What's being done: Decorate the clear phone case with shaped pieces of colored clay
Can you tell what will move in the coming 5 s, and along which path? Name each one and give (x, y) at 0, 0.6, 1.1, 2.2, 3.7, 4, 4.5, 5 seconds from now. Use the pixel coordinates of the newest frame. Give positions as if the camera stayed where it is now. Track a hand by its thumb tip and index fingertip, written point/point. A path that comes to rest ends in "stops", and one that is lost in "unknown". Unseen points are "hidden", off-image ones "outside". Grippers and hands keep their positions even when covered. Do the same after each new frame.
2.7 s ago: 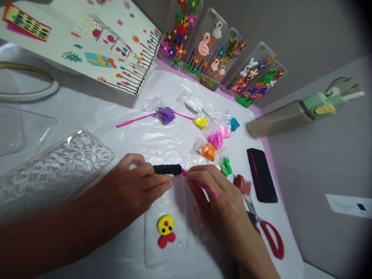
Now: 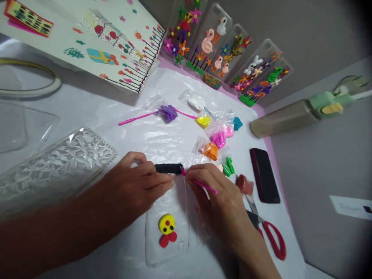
clear phone case with yellow clay face and black strip: (167, 209) (167, 209) (167, 209) (167, 209) (180, 266) outside (131, 270) (200, 179)
pink plastic sculpting tool: (200, 184) (193, 189) (220, 181) (191, 186) hidden hidden hidden hidden
left hand: (164, 184)/(174, 186) (163, 187)/(173, 187) (162, 186)/(173, 188) (159, 188)/(155, 175) (176, 225)/(175, 201) (167, 223)/(169, 196) (149, 239)/(164, 206) (159, 237)/(150, 226)
right hand: (198, 184)/(184, 182) (202, 188)/(182, 187) (206, 183)/(200, 184) (189, 181)/(195, 183) unknown

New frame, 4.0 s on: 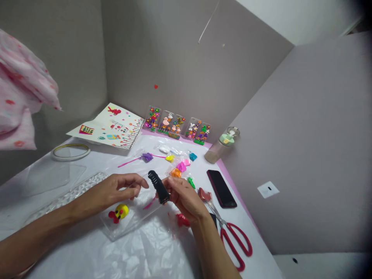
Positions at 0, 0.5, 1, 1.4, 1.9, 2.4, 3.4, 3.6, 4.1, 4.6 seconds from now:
clear phone case with yellow clay face and black strip: (137, 205) (127, 227) (156, 174) (152, 176) (146, 181) (144, 183) (145, 183) (145, 184) (160, 171) (163, 168)
left hand: (143, 188)/(146, 189) (136, 212)/(144, 199) (139, 189)/(136, 194) (154, 202)/(153, 204) (154, 207)/(150, 210) (154, 206)/(151, 210) (152, 210)/(149, 213) (151, 209)/(147, 212) (147, 193)/(146, 197) (142, 178)/(140, 180)
right hand: (169, 174)/(159, 189) (146, 202)/(145, 199) (165, 176)/(169, 170) (162, 179)/(167, 171) (157, 183)/(162, 174) (156, 186)/(159, 176) (157, 185)/(161, 175) (156, 186)/(160, 175) (165, 179)/(173, 176) (165, 181)/(174, 182)

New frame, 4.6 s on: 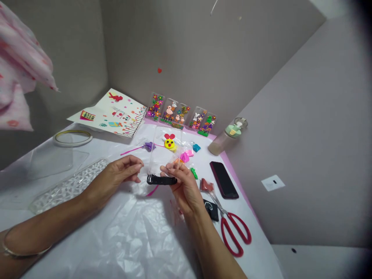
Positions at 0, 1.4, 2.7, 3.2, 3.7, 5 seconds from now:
clear phone case with yellow clay face and black strip: (166, 157) (138, 173) stops
left hand: (145, 165)/(143, 168) (132, 151)/(133, 151) (135, 156)/(132, 158) (190, 238)/(173, 252) outside (168, 198)/(175, 199)
right hand: (169, 169)/(178, 171) (156, 176)/(156, 171) (168, 169)/(165, 168) (248, 201)/(243, 198) (297, 257)/(289, 250) (198, 178)/(196, 163)

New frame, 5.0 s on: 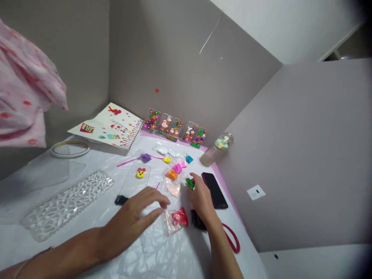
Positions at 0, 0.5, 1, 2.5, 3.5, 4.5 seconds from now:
bag of green clay: (190, 184) (167, 202) (175, 213) (165, 221) (169, 232) (166, 238)
left hand: (163, 207)/(169, 208) (156, 193)/(154, 190) (161, 209)/(155, 215) (158, 217)/(155, 219) (162, 226)/(163, 232) (165, 223)/(159, 223)
right hand: (190, 188)/(189, 175) (170, 208)/(165, 199) (170, 215)/(171, 209) (164, 232)/(161, 247) (170, 228)/(170, 223) (170, 219)/(167, 228)

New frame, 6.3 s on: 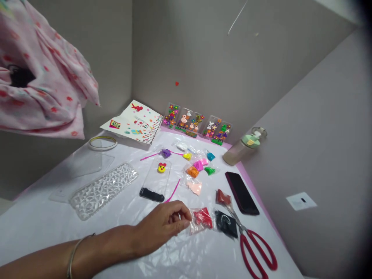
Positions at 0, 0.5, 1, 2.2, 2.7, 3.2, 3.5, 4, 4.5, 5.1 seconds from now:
bag of brown clay: (223, 198) (223, 198) (223, 198) (186, 191) (185, 194) (185, 199) (188, 199) (185, 206) (205, 189) (190, 195)
left hand: (191, 226)/(190, 225) (189, 237)/(191, 237) (191, 232)/(187, 246) (184, 192)/(180, 199) (183, 201)/(178, 208) (181, 192)/(173, 193) (181, 199)/(184, 194) (175, 211)/(175, 214) (172, 181)/(173, 180) (179, 194)/(187, 195)

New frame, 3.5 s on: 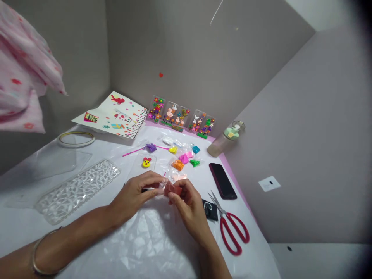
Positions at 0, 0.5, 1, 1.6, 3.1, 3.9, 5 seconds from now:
bag of brown clay: (171, 190) (168, 197) (188, 179) (173, 186) (169, 189) (170, 200) (164, 200)
left hand: (163, 190)/(168, 186) (159, 202)/(159, 206) (155, 174)/(157, 172) (162, 186)/(170, 186) (164, 185)/(161, 187) (165, 190)/(167, 189) (162, 190)/(161, 195)
right hand: (169, 193)/(171, 192) (163, 198)/(168, 197) (192, 181)/(194, 179) (172, 188)/(174, 183) (168, 189)/(172, 186) (173, 185)/(170, 192) (165, 190)/(165, 198)

